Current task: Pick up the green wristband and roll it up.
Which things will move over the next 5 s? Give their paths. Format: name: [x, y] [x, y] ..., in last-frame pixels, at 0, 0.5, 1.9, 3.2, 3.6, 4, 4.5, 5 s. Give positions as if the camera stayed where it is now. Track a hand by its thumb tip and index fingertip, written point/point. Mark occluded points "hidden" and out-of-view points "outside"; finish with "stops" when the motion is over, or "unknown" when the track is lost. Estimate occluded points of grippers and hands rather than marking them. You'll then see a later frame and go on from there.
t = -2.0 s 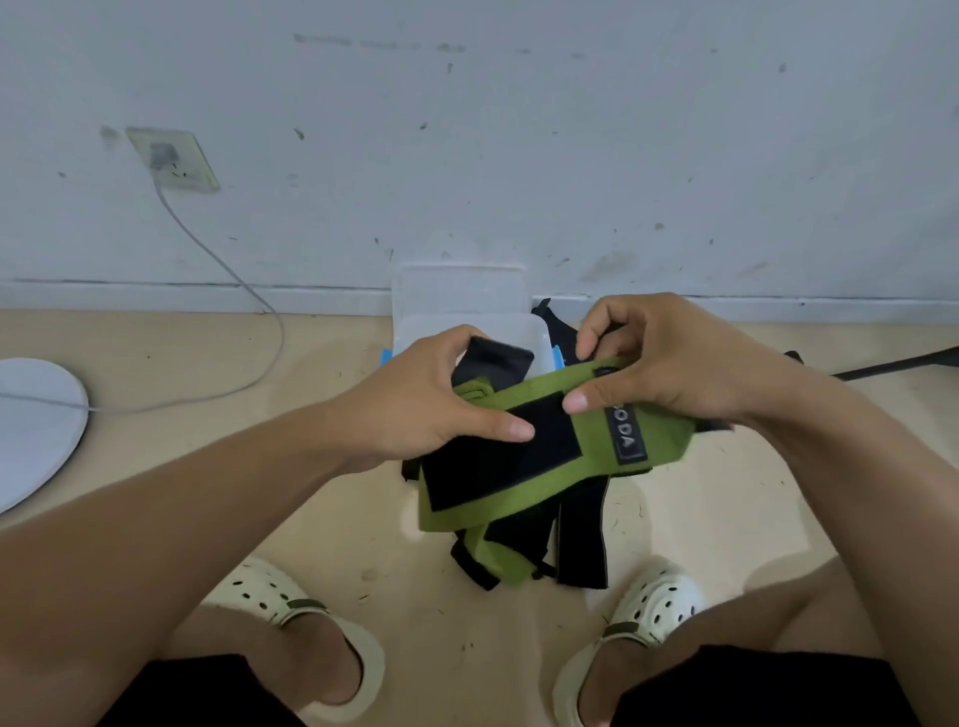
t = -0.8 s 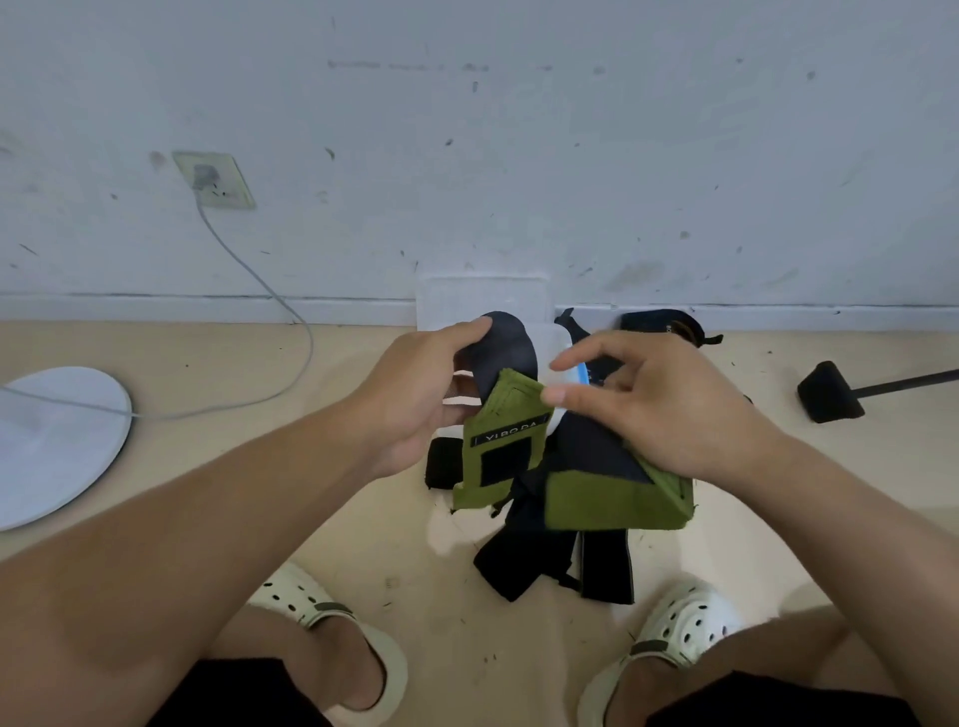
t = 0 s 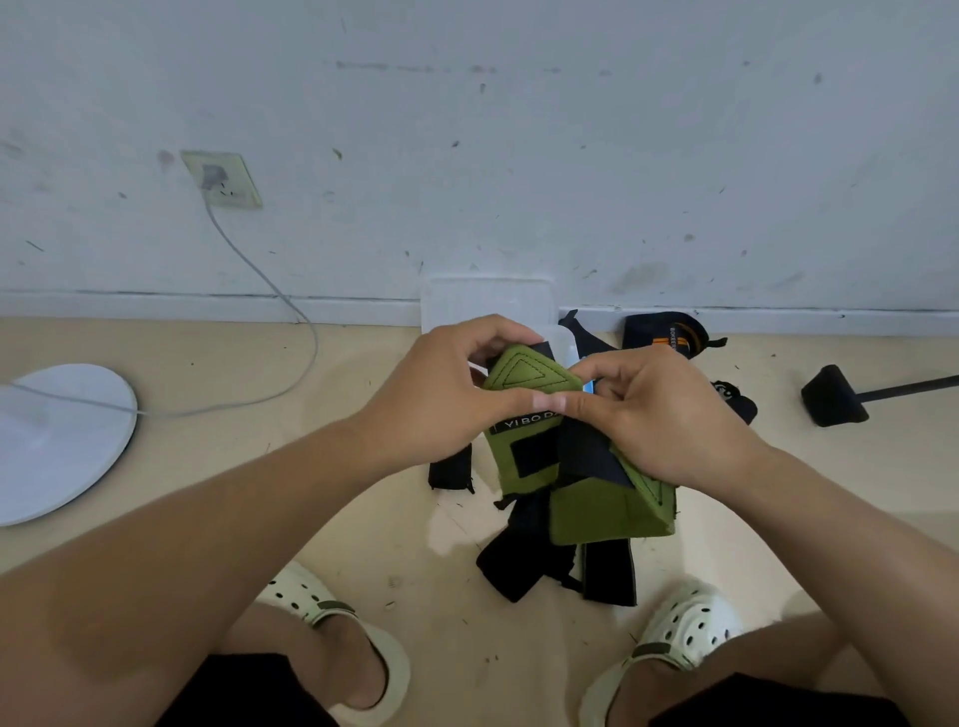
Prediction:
green wristband with black velcro: [611, 498] [608, 491] [614, 496] [564, 469] [549, 440] [552, 441] [556, 445] [538, 455]
green wristband with black velcro: [526, 420] [529, 412] [524, 404] [485, 381] [513, 345] [533, 339] [536, 332] [538, 342]
left hand: [557, 400]/[544, 349] [537, 366]/[532, 339] [523, 351]/[509, 316] [484, 329]/[486, 309] [508, 336]/[522, 316] [531, 348]/[547, 320] [541, 359]/[551, 322] [538, 360]/[544, 323]
right hand: [543, 390]/[555, 407] [552, 373]/[560, 374] [553, 370]/[571, 419] [565, 376]/[551, 357] [566, 363]/[556, 366] [569, 361]/[562, 362] [563, 365]/[578, 365] [560, 367]/[551, 372]

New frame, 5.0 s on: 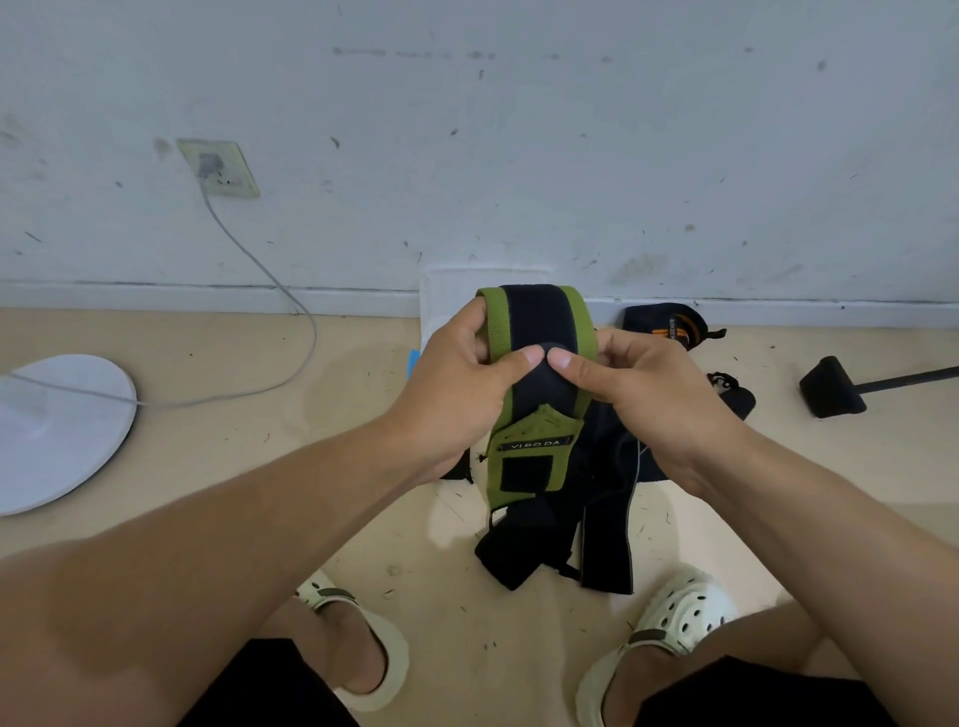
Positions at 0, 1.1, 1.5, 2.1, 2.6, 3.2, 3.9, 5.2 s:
green wristband with black velcro: [535, 442] [471, 491] [493, 494] [484, 502] [486, 505] [482, 508] [477, 505] [485, 501]
green wristband with black velcro: [535, 330] [556, 447] [581, 407] [530, 387] [553, 419] [555, 428] [543, 420] [559, 408]
left hand: [536, 348]/[541, 311] [509, 324]/[503, 333] [626, 410]/[581, 322] [557, 360]/[554, 335] [555, 350]/[567, 349] [566, 341]/[569, 355] [547, 386]/[549, 337] [572, 334]/[575, 361]
right hand: [557, 355]/[549, 360] [558, 416]/[635, 444] [587, 345]/[569, 341] [593, 316]/[572, 323] [587, 378]/[573, 321] [563, 375]/[567, 333] [582, 363]/[561, 327] [570, 368]/[575, 327]

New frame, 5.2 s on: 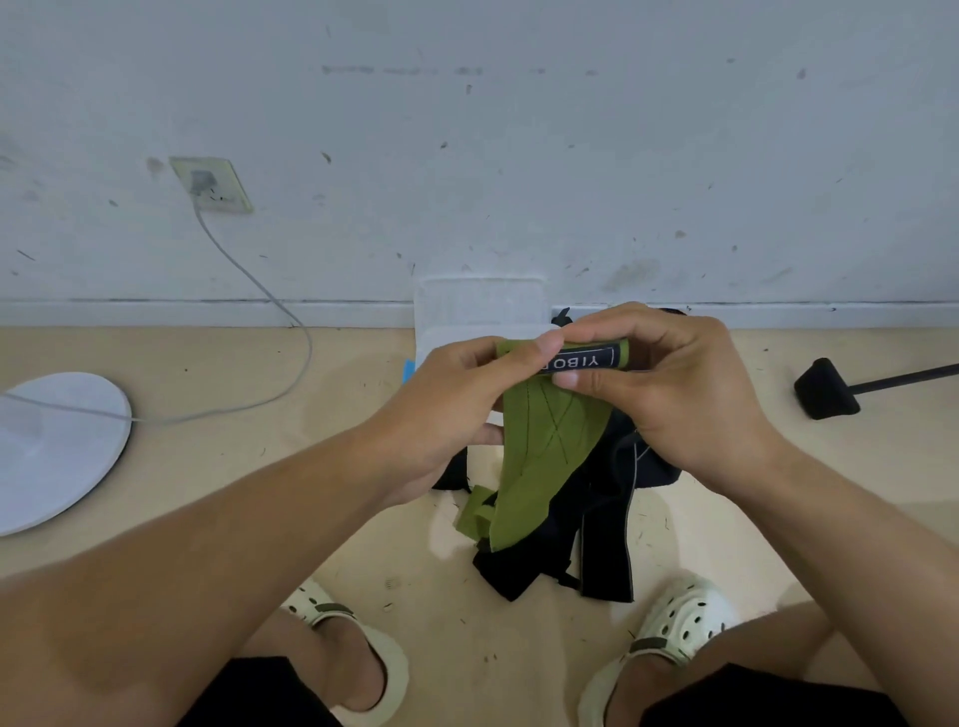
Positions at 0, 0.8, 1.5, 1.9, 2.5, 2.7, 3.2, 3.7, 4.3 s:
green wristband with black velcro: [477, 514] [473, 517] [481, 522] [476, 523] [485, 522] [485, 520] [483, 514] [490, 525] [499, 538]
left hand: [558, 346]/[565, 372] [544, 381]/[537, 337] [545, 347]/[549, 355] [537, 354]/[540, 359] [560, 370]/[535, 347] [550, 362]/[544, 355] [542, 373]/[527, 344] [544, 340]/[562, 350] [552, 387]/[547, 352]
right hand: [559, 379]/[562, 339] [576, 368]/[553, 337] [569, 357]/[561, 335] [559, 385]/[552, 335] [563, 381]/[557, 332] [563, 380]/[564, 329] [574, 344]/[554, 335] [570, 372]/[560, 330] [576, 366]/[559, 322]

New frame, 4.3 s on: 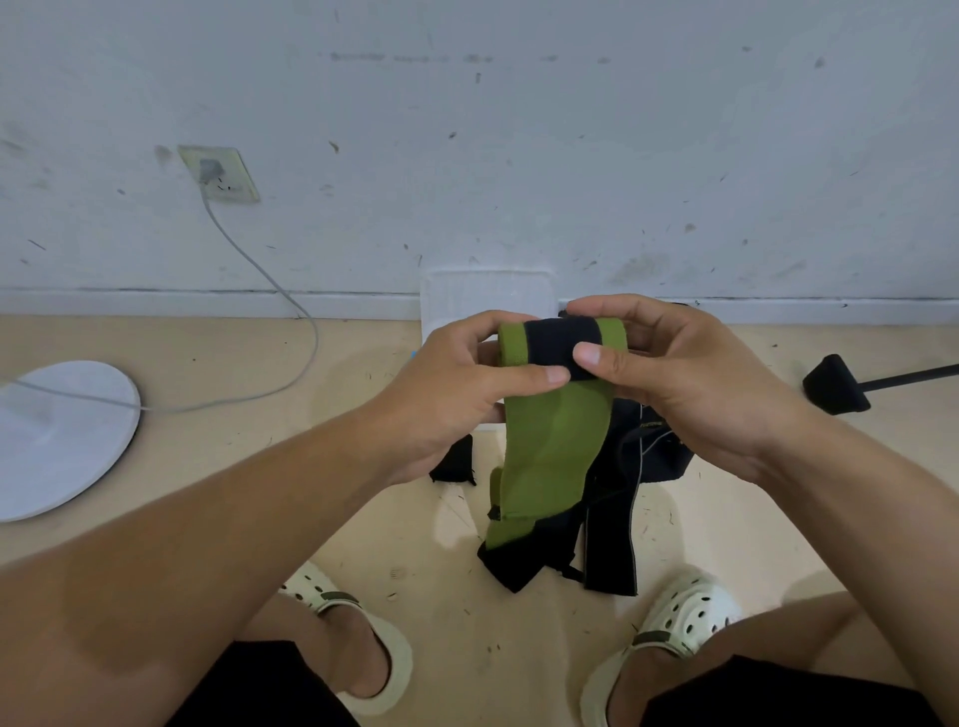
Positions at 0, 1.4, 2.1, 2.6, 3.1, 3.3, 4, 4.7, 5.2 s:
green wristband with black velcro: [506, 528] [516, 474] [551, 406] [549, 405] [550, 397] [554, 405] [547, 388] [558, 390] [561, 398]
green wristband with black velcro: [557, 393] [560, 406] [553, 428] [551, 435] [545, 443] [551, 440] [550, 408] hidden hidden
left hand: [561, 377]/[556, 342] [558, 348]/[555, 347] [562, 372]/[553, 330] [558, 386]/[545, 329] [558, 392]/[538, 329] [570, 381]/[549, 340] [544, 359]/[532, 319] [525, 436]/[540, 341] [435, 387]/[485, 339]
right hand: [585, 356]/[569, 313] [578, 394]/[572, 320] [584, 372]/[570, 315] [581, 369]/[568, 311] [577, 349]/[555, 331] [580, 358]/[562, 314] [588, 333]/[556, 316] [586, 345]/[568, 315] [589, 349]/[572, 315]

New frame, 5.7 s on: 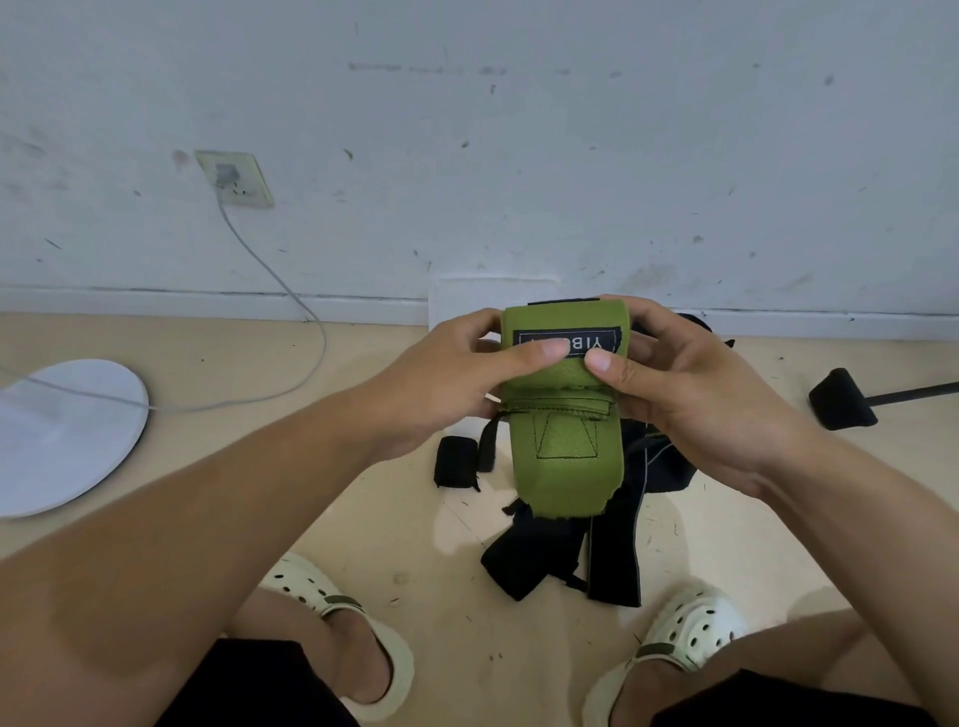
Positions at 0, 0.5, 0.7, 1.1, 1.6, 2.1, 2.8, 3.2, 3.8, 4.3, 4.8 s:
green wristband with black velcro: [563, 393] [564, 399] [551, 403] [539, 448] [553, 399] [558, 393] [575, 389] [570, 397] [569, 401] [552, 415] [552, 404]
left hand: [564, 351]/[555, 335] [557, 345]/[548, 336] [559, 348]/[540, 335] [557, 347]/[543, 361] [545, 314]/[563, 350] [565, 366]/[557, 335] [569, 405]/[531, 315] [561, 329]/[579, 362] [553, 383]/[544, 338] [557, 361]/[548, 338] [552, 349]/[564, 360]
right hand: [596, 360]/[581, 316] [603, 341]/[605, 324] [586, 358]/[569, 367] [555, 376]/[587, 326] [560, 397]/[564, 323] [589, 342]/[560, 332] [600, 353]/[583, 315] [569, 394]/[587, 280] [590, 343]/[565, 317] [562, 369]/[553, 327] [559, 376]/[564, 314]

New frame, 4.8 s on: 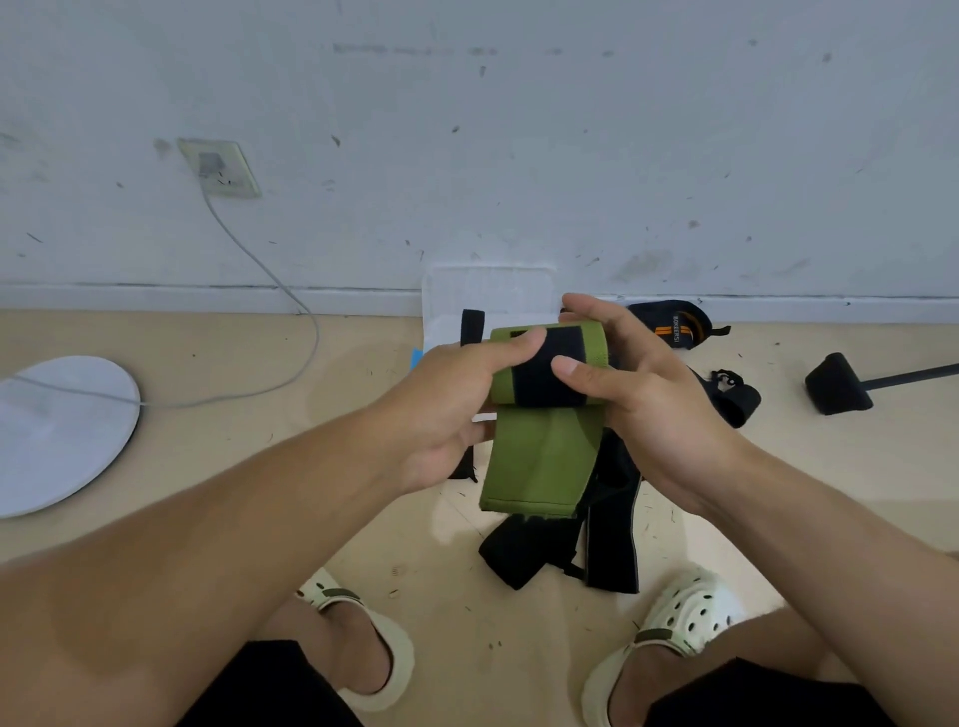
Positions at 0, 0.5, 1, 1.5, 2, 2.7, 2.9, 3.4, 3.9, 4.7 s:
green wristband with black velcro: [547, 393] [548, 368] [548, 350] [551, 398] [521, 425] [491, 400] [483, 370] [508, 415] [510, 465] [492, 452]
left hand: [546, 337]/[558, 348] [547, 349]/[512, 307] [530, 338]/[517, 326] [533, 336]/[523, 332] [461, 371]/[500, 389] [431, 389]/[469, 390] [414, 378]/[452, 377] [510, 493]/[515, 350] [510, 528]/[514, 412] [455, 504]/[449, 445]
right hand: [554, 365]/[558, 301] [568, 346]/[551, 327] [561, 346]/[566, 315] [541, 369]/[547, 323] [498, 416]/[524, 352] [466, 374]/[511, 351] [456, 386]/[476, 372] [498, 400]/[497, 403] [491, 448]/[497, 453] [483, 443]/[508, 435]

